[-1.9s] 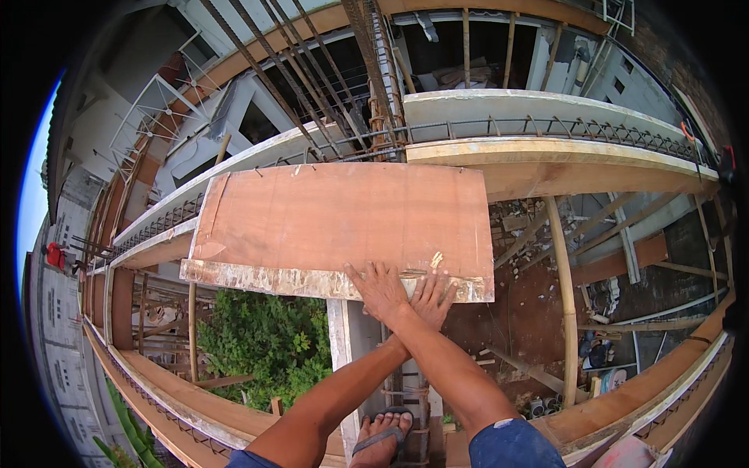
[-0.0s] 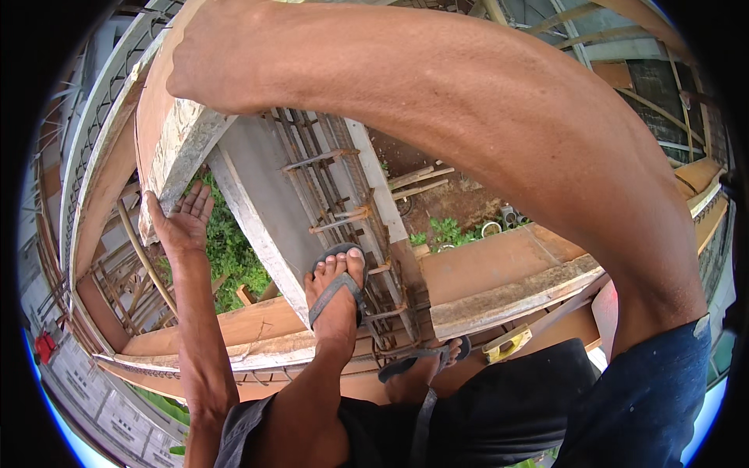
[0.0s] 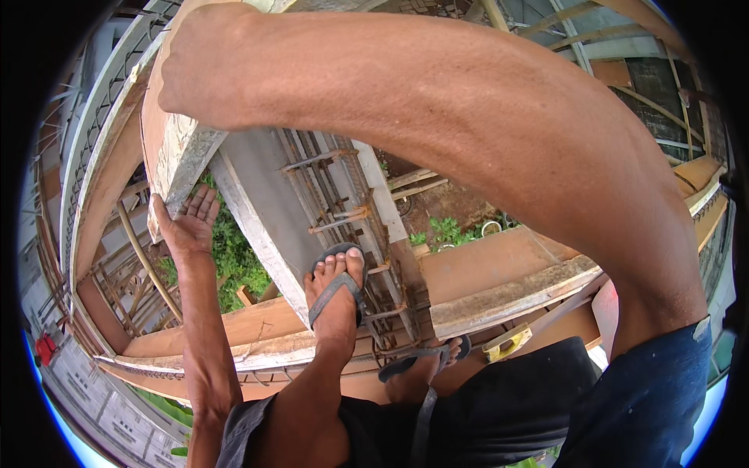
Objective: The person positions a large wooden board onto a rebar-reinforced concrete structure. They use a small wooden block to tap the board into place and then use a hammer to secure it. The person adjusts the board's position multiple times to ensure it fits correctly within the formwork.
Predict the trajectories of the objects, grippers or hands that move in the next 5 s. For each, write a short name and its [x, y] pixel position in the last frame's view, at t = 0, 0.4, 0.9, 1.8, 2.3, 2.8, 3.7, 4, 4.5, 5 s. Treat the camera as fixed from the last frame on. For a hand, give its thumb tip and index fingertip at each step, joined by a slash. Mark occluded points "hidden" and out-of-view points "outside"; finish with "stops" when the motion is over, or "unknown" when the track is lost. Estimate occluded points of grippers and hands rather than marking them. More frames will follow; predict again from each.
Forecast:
plywood formwork board with batten: [176, 135] [341, 36] [309, 135] [129, 22] hidden outside hidden outside outside outside
left hand: [153, 193]/[193, 190] [139, 229]/[176, 209] [83, 246]/[92, 215] unknown
right hand: [247, 109]/[216, 97] [300, 141]/[269, 117] [425, 260]/[394, 160] [467, 453]/[524, 238] [552, 381]/[594, 235] [470, 335]/[532, 211] [566, 368]/[591, 199] [496, 367]/[527, 212] [435, 361]/[459, 246] [429, 372]/[446, 254]

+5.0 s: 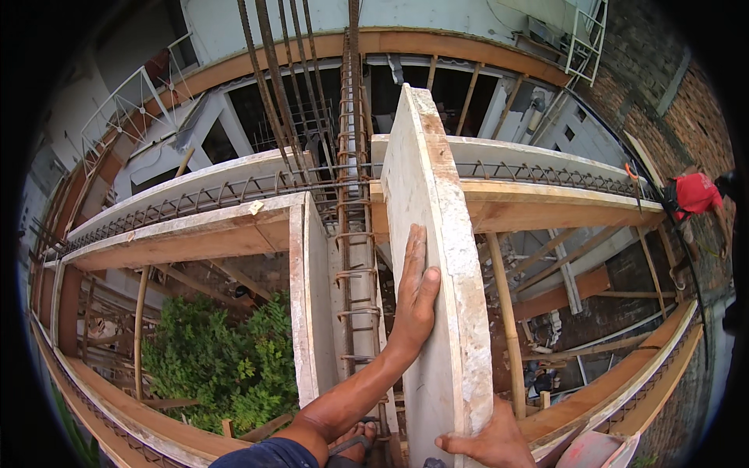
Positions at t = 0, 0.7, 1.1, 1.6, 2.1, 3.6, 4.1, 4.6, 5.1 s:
plywood formwork board with batten: [435, 269] [435, 268] [433, 275] [430, 273] [386, 267] [296, 260] [309, 276] [304, 283] [290, 292]
right hand: [442, 438]/[452, 396] [440, 438]/[449, 398] [443, 438]/[454, 396] [439, 435]/[451, 397] [446, 463]/[455, 403] [259, 330]/[264, 295] [368, 315]/[391, 288] [415, 308]/[421, 310] [460, 381]/[460, 374]

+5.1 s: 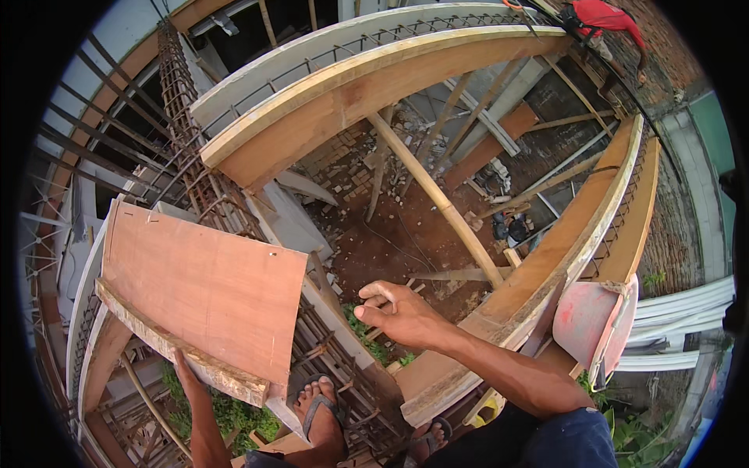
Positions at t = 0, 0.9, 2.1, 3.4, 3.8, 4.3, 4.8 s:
hand saw with yellow handle: [532, 345] [532, 345] outside hidden hidden outside outside
left hand: [176, 352]/[186, 346] [198, 350]/[175, 349] outside unknown
right hand: [356, 310]/[364, 295] [495, 395]/[504, 395] outside unknown

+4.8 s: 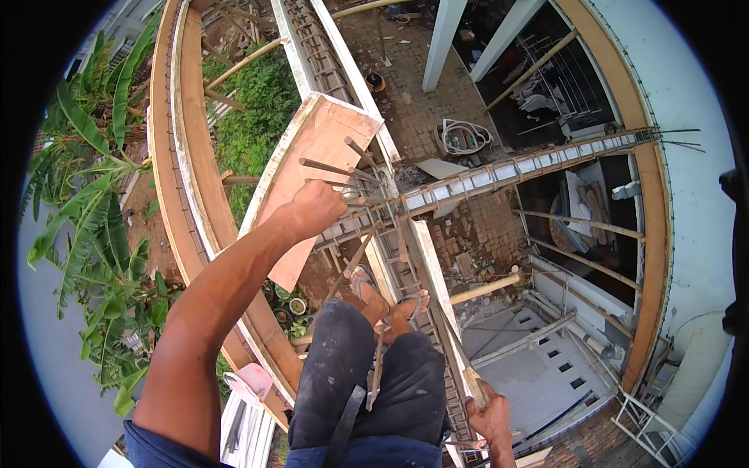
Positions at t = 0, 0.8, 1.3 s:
hand saw with yellow handle: [459, 351] [359, 277] [362, 257]
left hand: [323, 211]/[325, 210] [373, 181]/[374, 180] [356, 187]/[358, 191]
right hand: [469, 400]/[477, 379] [344, 308]/[350, 285] [352, 275]/[350, 262]

